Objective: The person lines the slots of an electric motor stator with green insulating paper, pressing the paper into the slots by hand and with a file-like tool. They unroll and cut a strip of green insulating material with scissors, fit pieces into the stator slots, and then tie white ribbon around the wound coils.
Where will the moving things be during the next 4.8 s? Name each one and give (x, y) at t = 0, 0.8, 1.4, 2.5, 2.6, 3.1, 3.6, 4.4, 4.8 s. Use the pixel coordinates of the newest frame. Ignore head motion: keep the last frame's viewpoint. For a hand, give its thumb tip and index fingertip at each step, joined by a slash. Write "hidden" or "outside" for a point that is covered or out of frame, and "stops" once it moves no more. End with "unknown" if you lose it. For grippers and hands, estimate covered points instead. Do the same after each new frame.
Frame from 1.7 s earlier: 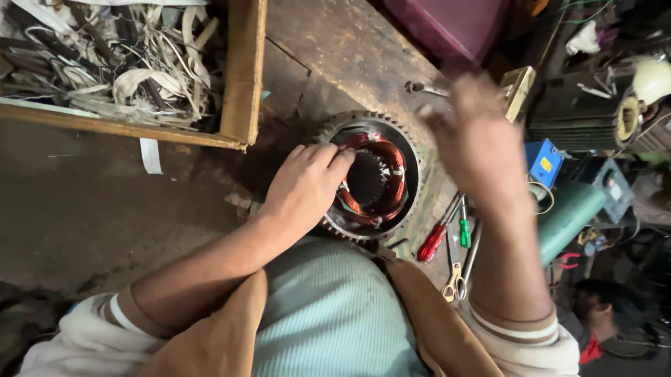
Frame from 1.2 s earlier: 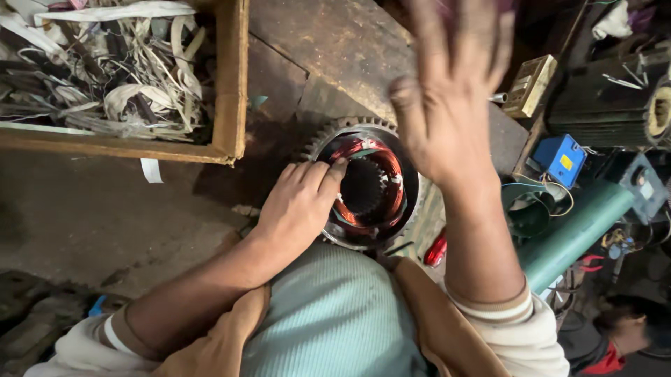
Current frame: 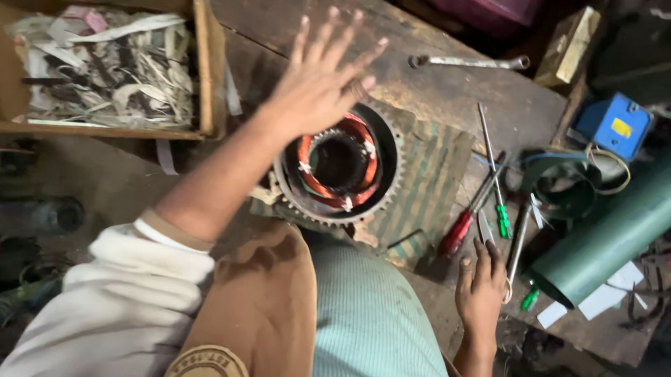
brass-handled scissors: (489, 243) (505, 266) (492, 265) (448, 260) (438, 258) (349, 203) (353, 200) (413, 236) (443, 243)
left hand: (378, 78)/(380, 21) (329, 156)/(322, 118) (316, 176)/(303, 148) (300, 144)/(294, 130) (304, 142)/(296, 125) (311, 149)/(313, 108) (318, 130)/(324, 116) (332, 208)/(331, 163) (337, 200)/(331, 162)
right hand: (465, 259)/(479, 239) (510, 277)/(521, 267) (479, 291)/(491, 288) (436, 297)/(435, 298) (427, 299)/(427, 300) (362, 234)/(363, 255) (369, 227)/(370, 251) (424, 293)/(445, 269) (475, 308)/(492, 279)

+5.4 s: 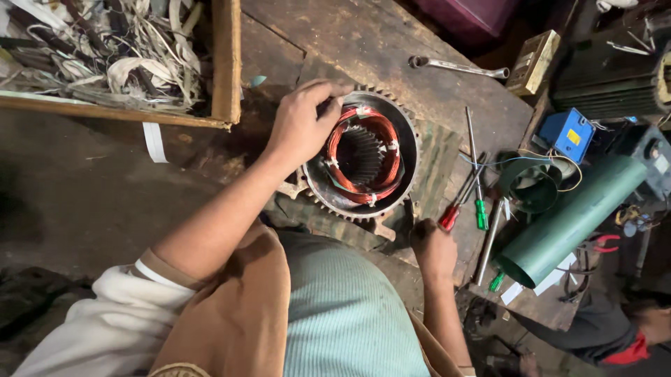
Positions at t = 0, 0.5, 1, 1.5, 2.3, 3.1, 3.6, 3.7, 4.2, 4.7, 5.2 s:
brass-handled scissors: (415, 215) (411, 220) (411, 220) (411, 220) (411, 220) (411, 220) (411, 220) (411, 220) (415, 206) (417, 203) (401, 213)
cardboard box of scraps: (110, 58) (110, 58) (110, 58) (110, 58) (110, 58) (110, 58) (110, 58) (110, 58) (93, 43) (75, 29) (57, 13)
left hand: (345, 104)/(349, 87) (351, 117)/(346, 87) (349, 114)/(346, 87) (347, 120)/(347, 85) (338, 135)/(354, 92) (349, 195)/(337, 182) (342, 197)/(342, 179) (339, 195)/(342, 176) (350, 211)/(367, 174) (283, 207)/(278, 182) (49, 102)/(14, 85)
right hand: (416, 229)/(422, 227) (371, 153)/(375, 115) (385, 165)/(369, 108) (380, 160)/(359, 99) (370, 159)/(364, 98) (348, 216)/(364, 192) (354, 221)/(374, 195) (382, 231)/(408, 206) (396, 223)/(405, 203) (402, 218)/(411, 200) (416, 185)/(417, 176)

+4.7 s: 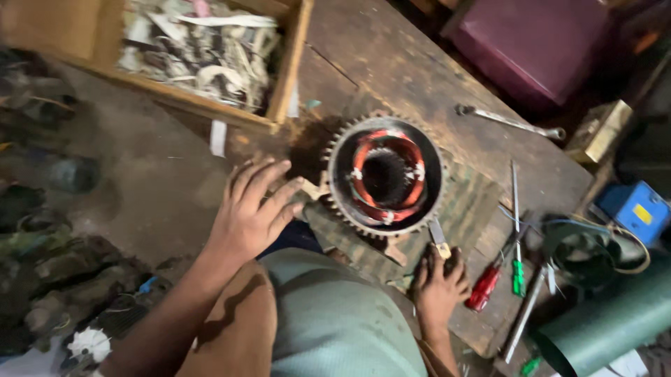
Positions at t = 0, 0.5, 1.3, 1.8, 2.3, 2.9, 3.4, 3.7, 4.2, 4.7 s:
brass-handled scissors: (441, 247) (420, 251) stops
cardboard box of scraps: (161, 20) (146, 20) (122, 5) (154, 31) (169, 41) outside outside stops
short white ribbon scrap: hidden hidden hidden hidden hidden (243, 101) (225, 170) (235, 161) (218, 174) (216, 218)
thin copper wire loop: hidden hidden hidden hidden hidden hidden (255, 111) (242, 99) (198, 166) (145, 248)
left hand: (296, 205)/(296, 179) (144, 83)/(127, 68) (92, 97)/(103, 76) (118, 115)/(130, 94) (120, 116)/(133, 91) (105, 12)/outside (233, 111)/(256, 115) (237, 118)/(247, 128) (193, 152)/(198, 155) (116, 222)/(120, 203)
right hand: (423, 261)/(436, 244) (428, 210)/(430, 200) (164, 29)/(154, 22) (172, 38)/(164, 27) (167, 30)/(156, 18) (302, 138)/(316, 125) (261, 166)/(275, 160) (242, 179)/(253, 169) (238, 181)/(231, 203) (351, 237)/(341, 248)

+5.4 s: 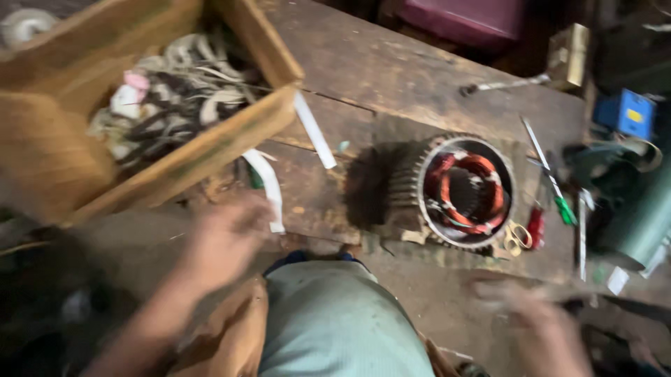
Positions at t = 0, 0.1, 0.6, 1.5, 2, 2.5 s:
cardboard box of scraps: (152, 105) (152, 105) (152, 105) outside (135, 30) (158, 66)
short white ribbon scrap: (493, 293) (430, 237) (395, 247) (408, 224) stops
roll of white ribbon: hidden hidden hidden (212, 124) (219, 138) (242, 144)
left hand: (270, 227)/(275, 218) (324, 257)/(329, 250) (213, 172)/(187, 142) (54, 159)/(19, 146) (169, 84)/(161, 54) (262, 157)/(229, 109)
right hand: (462, 302)/(465, 288) (436, 281)/(439, 261) (446, 242)/(436, 217) (247, 154)/(256, 121) (237, 144)/(230, 121) (315, 227)/(318, 207)

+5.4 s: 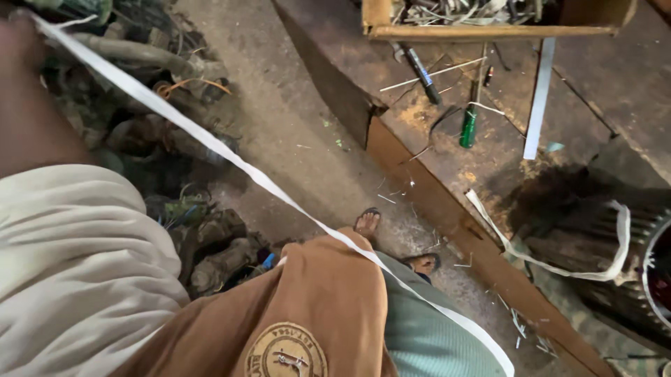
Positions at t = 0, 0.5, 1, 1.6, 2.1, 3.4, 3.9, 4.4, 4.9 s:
brass-handled scissors: outside outside outside outside outside (556, 268) (537, 211) (538, 211) (532, 158)
roll of white ribbon: hidden outside outside (560, 369) (512, 318) (498, 144) (478, 107) stops
long white ribbon strip: hidden (335, 183) (464, 248) (449, 231) (520, 277) (446, 193) (402, 150) (441, 167) (426, 173)

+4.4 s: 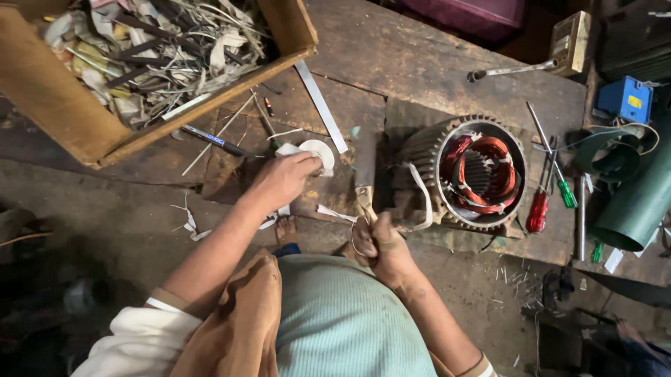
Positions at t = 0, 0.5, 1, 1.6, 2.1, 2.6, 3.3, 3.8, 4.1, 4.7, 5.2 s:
brass-handled scissors: (365, 196) (344, 147) stops
thin copper wire loop: hidden hidden hidden (551, 284) (549, 293) (543, 295) (545, 292) (504, 271) (562, 302) (548, 247) (463, 209)
long white ribbon strip: (267, 221) (263, 229) (318, 243) (411, 267) (470, 304) (479, 308) (469, 308) (516, 296) (469, 304) (528, 266) (521, 231)
left hand: (315, 170)/(331, 161) (288, 167)/(287, 141) (393, 240)/(383, 236) (479, 272)/(471, 263) (552, 303)/(544, 288) (547, 305)/(541, 297) (540, 301)/(536, 294) (505, 262)/(508, 265) (550, 301)/(541, 301) (534, 253)/(523, 238) (510, 226)/(503, 232)
right hand: (384, 211)/(364, 234) (335, 182)/(334, 170) (418, 250)/(416, 224) (573, 299)/(580, 292) (541, 298)/(541, 295) (542, 297)/(539, 295) (555, 307)/(560, 294) (561, 339)/(561, 340) (578, 317)/(576, 287) (563, 268)/(564, 255) (544, 231)/(556, 224)

